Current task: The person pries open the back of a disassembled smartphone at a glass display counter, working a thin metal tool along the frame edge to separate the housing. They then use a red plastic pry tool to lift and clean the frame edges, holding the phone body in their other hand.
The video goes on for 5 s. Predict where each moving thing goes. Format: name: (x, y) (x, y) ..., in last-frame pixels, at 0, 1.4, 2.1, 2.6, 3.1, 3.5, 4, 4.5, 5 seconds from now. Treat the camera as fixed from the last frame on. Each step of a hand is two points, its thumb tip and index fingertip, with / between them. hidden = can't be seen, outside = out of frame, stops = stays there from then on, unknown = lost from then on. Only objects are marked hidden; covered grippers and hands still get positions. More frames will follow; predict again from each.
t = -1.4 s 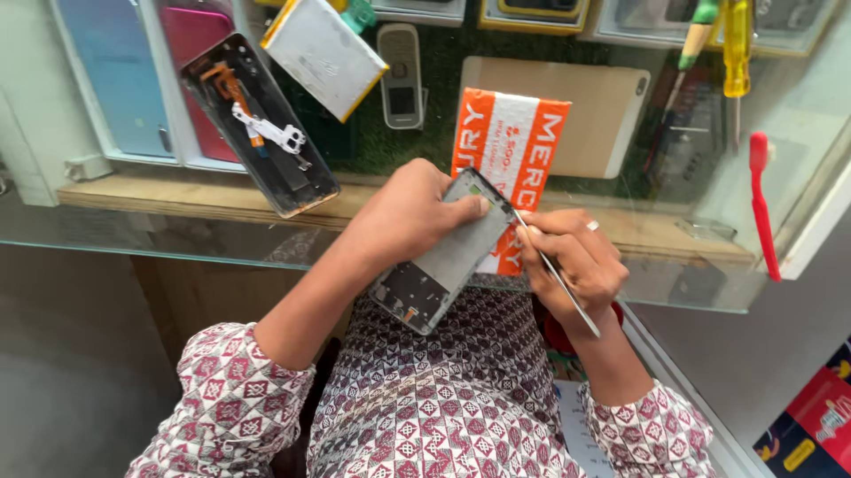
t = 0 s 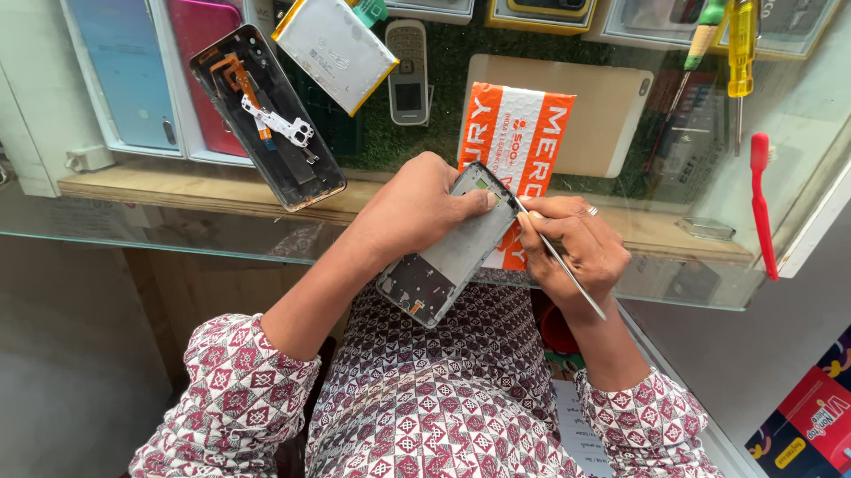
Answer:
grey phone body frame: (449, 246) (465, 264) (476, 267) (474, 268) (475, 260) (473, 253) (476, 251) (481, 251) (485, 242)
thin metal tool: (560, 259) (568, 278) (581, 278) (575, 271) (584, 269) (581, 260) (589, 259) (589, 257) (602, 244)
left hand: (492, 199)/(466, 213) (508, 221)/(479, 226) (519, 226)/(489, 230) (524, 227)/(493, 229) (525, 218)/(497, 222) (523, 209)/(495, 211) (525, 208)/(491, 212) (533, 208)/(502, 208) (542, 199)/(504, 203)
right hand: (524, 214)/(538, 219) (531, 237)/(546, 240) (543, 237)/(557, 241) (538, 228)/(555, 237) (546, 221)/(561, 230) (544, 212)/(557, 218) (548, 211)/(563, 220) (555, 211)/(571, 217) (563, 194)/(576, 200)

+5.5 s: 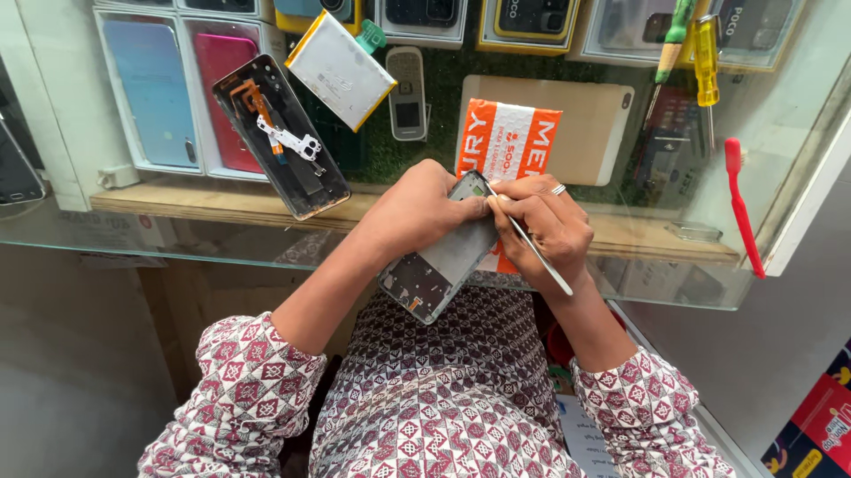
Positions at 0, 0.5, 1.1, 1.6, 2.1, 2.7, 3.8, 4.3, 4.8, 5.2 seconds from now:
thin metal tool: (529, 239) (524, 229) (524, 229) (524, 221) (528, 227) (525, 224) (528, 221) (525, 209) stops
left hand: (486, 207)/(459, 213) (483, 202)/(463, 200) (481, 198)/(463, 198) (483, 194)/(465, 192) (483, 194)/(453, 199) (482, 192)/(459, 193) (482, 191)/(460, 191) (485, 190)/(461, 194) (482, 189)/(456, 194) (481, 190)/(451, 199)
right hand: (491, 199)/(503, 200) (485, 186)/(498, 192) (487, 186)/(500, 191) (486, 177)/(501, 183) (492, 184)/(505, 188) (487, 177)/(500, 183) (491, 178)/(501, 184) (483, 170)/(495, 175) (480, 170)/(494, 180) (476, 171)/(490, 178)

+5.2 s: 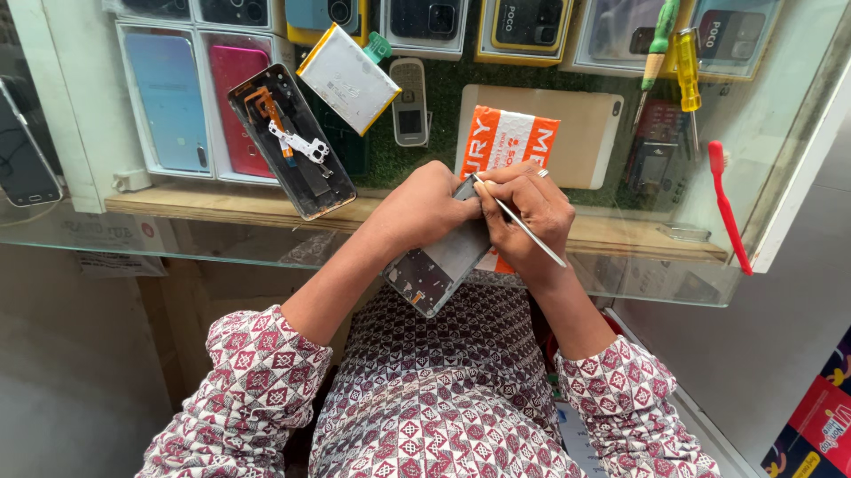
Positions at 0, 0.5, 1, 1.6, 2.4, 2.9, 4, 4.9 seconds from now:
grey phone body frame: (441, 246) (441, 247) (444, 246) (442, 240) (456, 216) (495, 170) (481, 139) (481, 139)
thin metal tool: (519, 222) (518, 221) (520, 220) (520, 222) (639, 148) (665, 126) (589, 163) (583, 191)
left hand: (481, 202)/(453, 210) (482, 205)/(458, 210) (480, 206)/(457, 215) (488, 203)/(461, 208) (491, 205)/(462, 214) (550, 192)/(529, 178) (670, 247)/(668, 248) (657, 264)/(677, 267)
right hand: (478, 185)/(490, 192) (479, 185)/(492, 194) (480, 189)/(492, 195) (490, 188)/(502, 197) (645, 172)/(611, 192) (686, 196)/(672, 223) (651, 319)/(652, 327) (719, 277)/(732, 278)

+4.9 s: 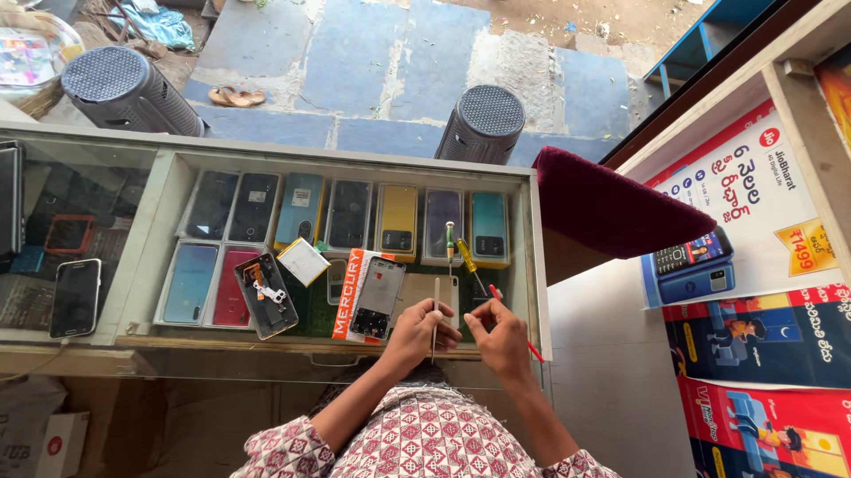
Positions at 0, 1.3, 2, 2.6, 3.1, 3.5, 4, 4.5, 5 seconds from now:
grey phone body frame: (378, 299) (378, 299) (378, 299) (375, 299) (378, 299) (384, 296) (391, 299) (378, 344) (364, 354)
thin metal tool: (435, 319) hidden (444, 298) stops
red plastic brush-like tool: (516, 325) (439, 303) (453, 305) (427, 334) (432, 335) (436, 325) (445, 324) (442, 295) (415, 293)
left hand: (441, 311)/(452, 314) (411, 343)/(425, 294) (337, 343)/(364, 293) (347, 310)/(330, 268) (354, 310)/(329, 267) (356, 300)/(345, 276) (350, 293)/(360, 284) (325, 338)/(332, 319) (301, 352)/(314, 323)
right hand: (468, 314)/(478, 317) (439, 284)/(427, 278) (413, 296)/(419, 281) (391, 310)/(404, 319) (384, 310)/(401, 308) (390, 303)/(403, 303) (409, 299)/(410, 302) (381, 275)/(376, 277) (362, 273)/(368, 277)

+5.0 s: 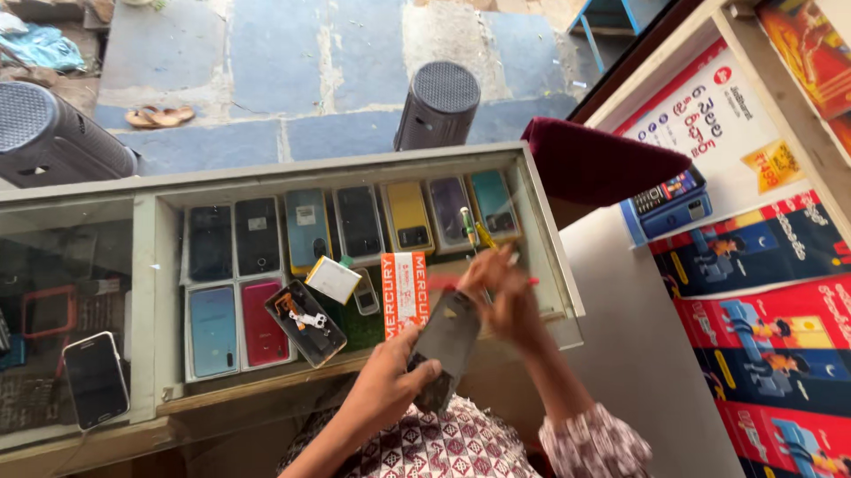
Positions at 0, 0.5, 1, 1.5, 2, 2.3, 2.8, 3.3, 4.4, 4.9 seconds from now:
grey phone body frame: (443, 352) (429, 345) (435, 366) (415, 380) (425, 379) (432, 375) (439, 378) (443, 384) (430, 371) (438, 380)
red plastic brush-like tool: (481, 283) (522, 300) (489, 343) (511, 325) (500, 302) (482, 316) (444, 293) (445, 291) (463, 279) (437, 312)
left hand: (435, 365)/(427, 335) (432, 367)/(428, 333) (431, 357)/(429, 337) (407, 352)/(416, 320) (411, 354)/(417, 316) (421, 346)/(432, 322) (432, 335)/(441, 318) (436, 336)/(449, 312) (422, 333)/(437, 315) (427, 342)/(436, 329)
right hand: (470, 275)/(480, 279) (504, 296)/(502, 275) (453, 335)/(449, 307) (483, 311)/(486, 312) (505, 293)/(493, 298) (468, 315)/(475, 317) (426, 304)/(427, 305) (435, 293)/(439, 292) (444, 277)/(455, 281) (424, 311)/(437, 307)

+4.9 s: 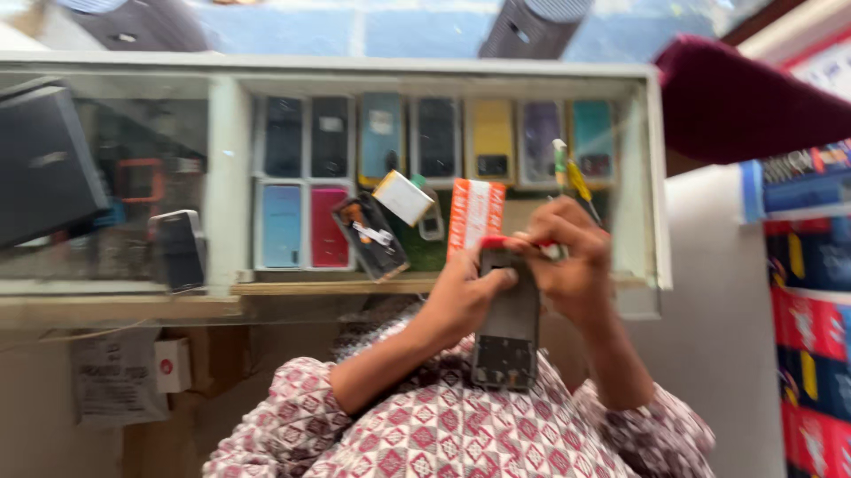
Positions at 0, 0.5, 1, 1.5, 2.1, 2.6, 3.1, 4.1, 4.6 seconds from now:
grey phone body frame: (507, 317) (501, 307) (503, 309) (502, 299) (462, 283) (425, 289) (401, 288) (420, 316) (455, 301)
red plastic brush-like tool: (535, 247) (548, 245) (587, 227) (570, 228) (540, 245) (497, 244) (455, 270) (512, 259) (538, 296)
left hand: (512, 277)/(524, 265) (503, 271)/(514, 254) (504, 273)/(518, 256) (509, 260)/(524, 240) (474, 245)/(488, 230) (438, 253)/(448, 243) (414, 252)/(425, 244) (433, 282)/(452, 273) (461, 267)/(469, 266)
right hand: (518, 242)/(536, 241) (530, 239)/(542, 237) (554, 228)/(560, 230) (559, 232)/(564, 232) (525, 240)/(531, 249) (484, 239)/(498, 252) (445, 258)/(454, 276) (495, 252)/(496, 263) (512, 269)/(522, 275)

